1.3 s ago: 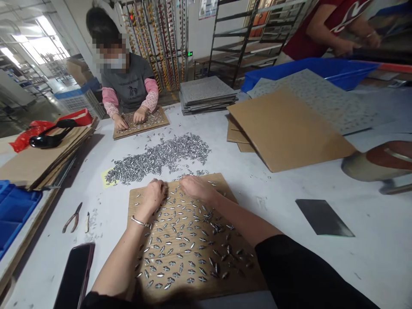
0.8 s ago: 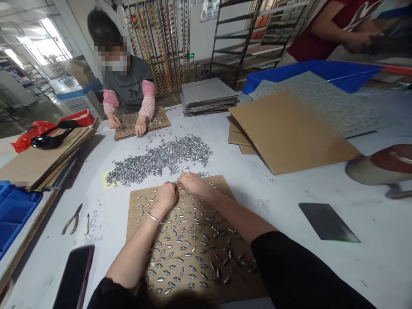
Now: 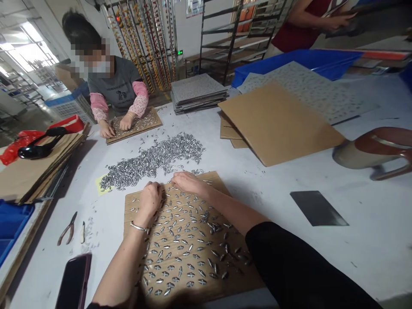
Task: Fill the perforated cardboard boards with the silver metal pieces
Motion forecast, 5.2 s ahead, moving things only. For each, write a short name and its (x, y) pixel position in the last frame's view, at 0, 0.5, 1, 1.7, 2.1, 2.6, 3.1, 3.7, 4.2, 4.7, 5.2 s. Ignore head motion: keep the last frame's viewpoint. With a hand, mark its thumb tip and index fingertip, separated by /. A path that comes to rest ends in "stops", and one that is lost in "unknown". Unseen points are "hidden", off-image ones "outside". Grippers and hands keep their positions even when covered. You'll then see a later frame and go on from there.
handful of silver metal pieces: (160, 190) (171, 194) (172, 191) (163, 196) (149, 197) (147, 203) (144, 199) (172, 188) (176, 188) (180, 189) (185, 186)
left hand: (158, 188)/(159, 191) (170, 194)/(171, 196) (169, 196)/(174, 199) (161, 197)/(165, 199) (147, 198)/(151, 198) (145, 203)/(148, 205) (144, 198)/(147, 198) (171, 189)/(174, 193) (174, 190)/(178, 193) (178, 189)/(181, 193) (183, 188)/(186, 192)
right hand: (176, 185)/(174, 187) (183, 183)/(184, 186) (179, 192)/(180, 194) (183, 192)/(185, 194) (183, 192)/(183, 191) (188, 193)/(189, 196) (201, 180)/(202, 185) (193, 186)/(192, 186) (199, 187)/(199, 189) (200, 186)/(197, 189) (199, 179)/(196, 180)

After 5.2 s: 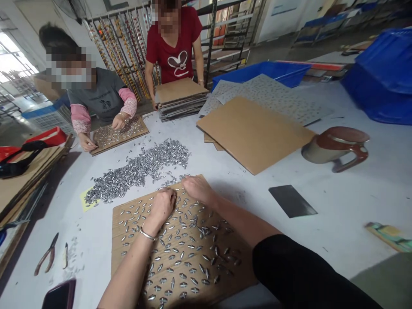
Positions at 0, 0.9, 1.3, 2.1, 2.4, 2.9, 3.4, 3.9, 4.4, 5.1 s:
handful of silver metal pieces: (174, 194) (177, 194) (164, 198) (171, 203) (175, 205) (188, 210) (193, 209) (178, 211) (192, 220) (196, 226)
left hand: (172, 196)/(176, 200) (175, 193)/(177, 197) (164, 198)/(165, 201) (171, 203)/(173, 207) (174, 206)/(176, 212) (187, 212)/(191, 219) (193, 211)/(195, 216) (177, 211)/(180, 219) (192, 223)/(194, 228) (197, 230)/(197, 235)
right hand: (187, 185)/(185, 187) (192, 197)/(192, 199) (195, 204)/(195, 209) (207, 197)/(207, 202) (206, 203)/(207, 208) (201, 207)/(202, 212) (206, 216)/(206, 221) (208, 228)/(209, 234) (210, 232)/(208, 233) (230, 237)/(225, 238)

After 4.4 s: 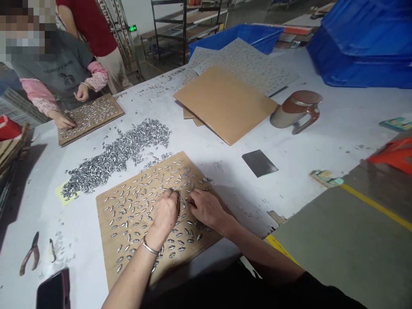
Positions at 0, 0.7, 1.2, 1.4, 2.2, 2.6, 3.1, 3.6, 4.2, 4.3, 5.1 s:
handful of silver metal pieces: (176, 196) (178, 199) (186, 205) (175, 205) (165, 203) (161, 205) (159, 207) (156, 206) (155, 206) (156, 206) (152, 203)
left hand: (175, 198)/(178, 202) (180, 203)/(181, 207) (184, 208)/(186, 212) (175, 207)/(177, 209) (165, 204)/(168, 208) (160, 206)/(163, 211) (159, 207)/(162, 212) (157, 207)/(161, 211) (157, 208)/(160, 212) (157, 208)/(160, 213) (151, 204)/(155, 208)
right hand: (192, 202)/(191, 204) (209, 203)/(205, 204) (213, 196)/(210, 197) (198, 195)/(197, 197) (192, 192)/(194, 195) (186, 204)/(186, 205) (183, 198)/(186, 203) (183, 192)/(183, 196) (175, 192)/(176, 193) (175, 191)/(177, 193) (169, 196)/(172, 200)

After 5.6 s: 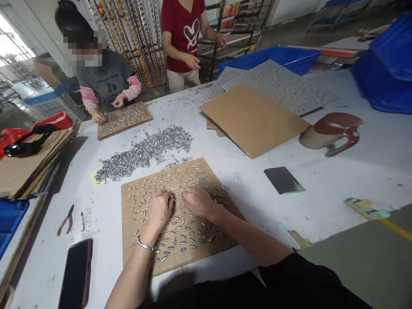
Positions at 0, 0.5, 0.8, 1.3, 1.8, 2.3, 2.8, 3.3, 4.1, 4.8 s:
handful of silver metal pieces: (171, 197) (159, 196) (176, 196) (183, 193) (179, 194) (172, 198) (172, 196) (178, 199) (181, 200) (192, 206)
left hand: (170, 198)/(173, 203) (157, 196)/(159, 199) (175, 198)/(178, 203) (182, 196)/(185, 201) (179, 194)/(182, 198) (171, 198)/(173, 201) (172, 196)/(173, 200) (180, 200)/(181, 204) (184, 200)/(184, 204) (194, 209)/(195, 214)
right hand: (185, 199)/(187, 202) (207, 189)/(206, 192) (211, 199)/(210, 201) (220, 202)/(218, 205) (225, 196)/(222, 198) (200, 191)/(199, 193) (209, 192)/(209, 196) (207, 201)/(206, 204) (213, 205)/(210, 207) (211, 210)/(210, 213)

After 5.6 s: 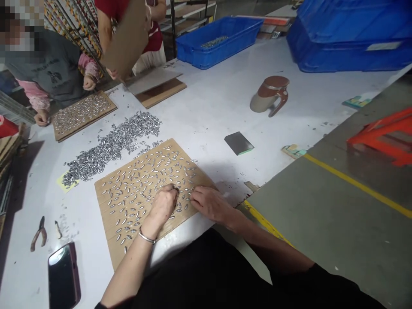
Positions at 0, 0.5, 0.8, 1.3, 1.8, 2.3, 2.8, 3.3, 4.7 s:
handful of silver metal pieces: (175, 191) (172, 196) (175, 198) (172, 192) (185, 193) (183, 194) (179, 194) (175, 193) (173, 190)
left hand: (175, 194)/(178, 203) (172, 200)/(176, 207) (175, 202)/(177, 213) (173, 196)/(177, 200) (185, 196)/(188, 201) (184, 196)/(186, 200) (181, 196)/(183, 201) (176, 195)/(178, 200) (175, 193)/(177, 198)
right hand: (191, 199)/(194, 204) (186, 205)/(190, 210) (199, 192)/(196, 194) (202, 192)/(200, 194) (200, 194)/(200, 198) (199, 189)/(197, 191) (198, 189)/(197, 192) (204, 177)/(205, 181) (196, 180)/(195, 183)

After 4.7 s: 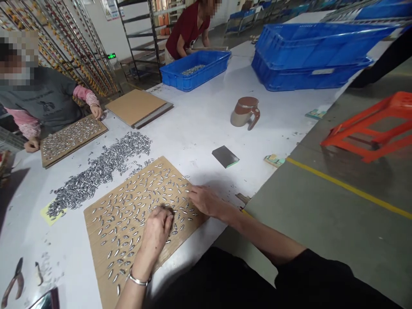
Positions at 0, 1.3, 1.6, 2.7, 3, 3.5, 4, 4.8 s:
handful of silver metal pieces: (168, 211) (162, 213) (161, 212) (159, 211) (160, 212) (159, 212) (157, 212) (153, 213)
left hand: (170, 215)/(173, 219) (165, 215)/(168, 219) (165, 216)/(167, 221) (162, 215)/(165, 219) (162, 215)/(165, 218) (162, 215)/(165, 219) (161, 216)/(165, 219) (157, 216)/(160, 221)
right hand: (191, 197)/(191, 200) (178, 191)/(181, 195) (178, 190)/(179, 195) (187, 187)/(187, 191) (182, 179)/(183, 180) (176, 176)/(176, 178) unknown

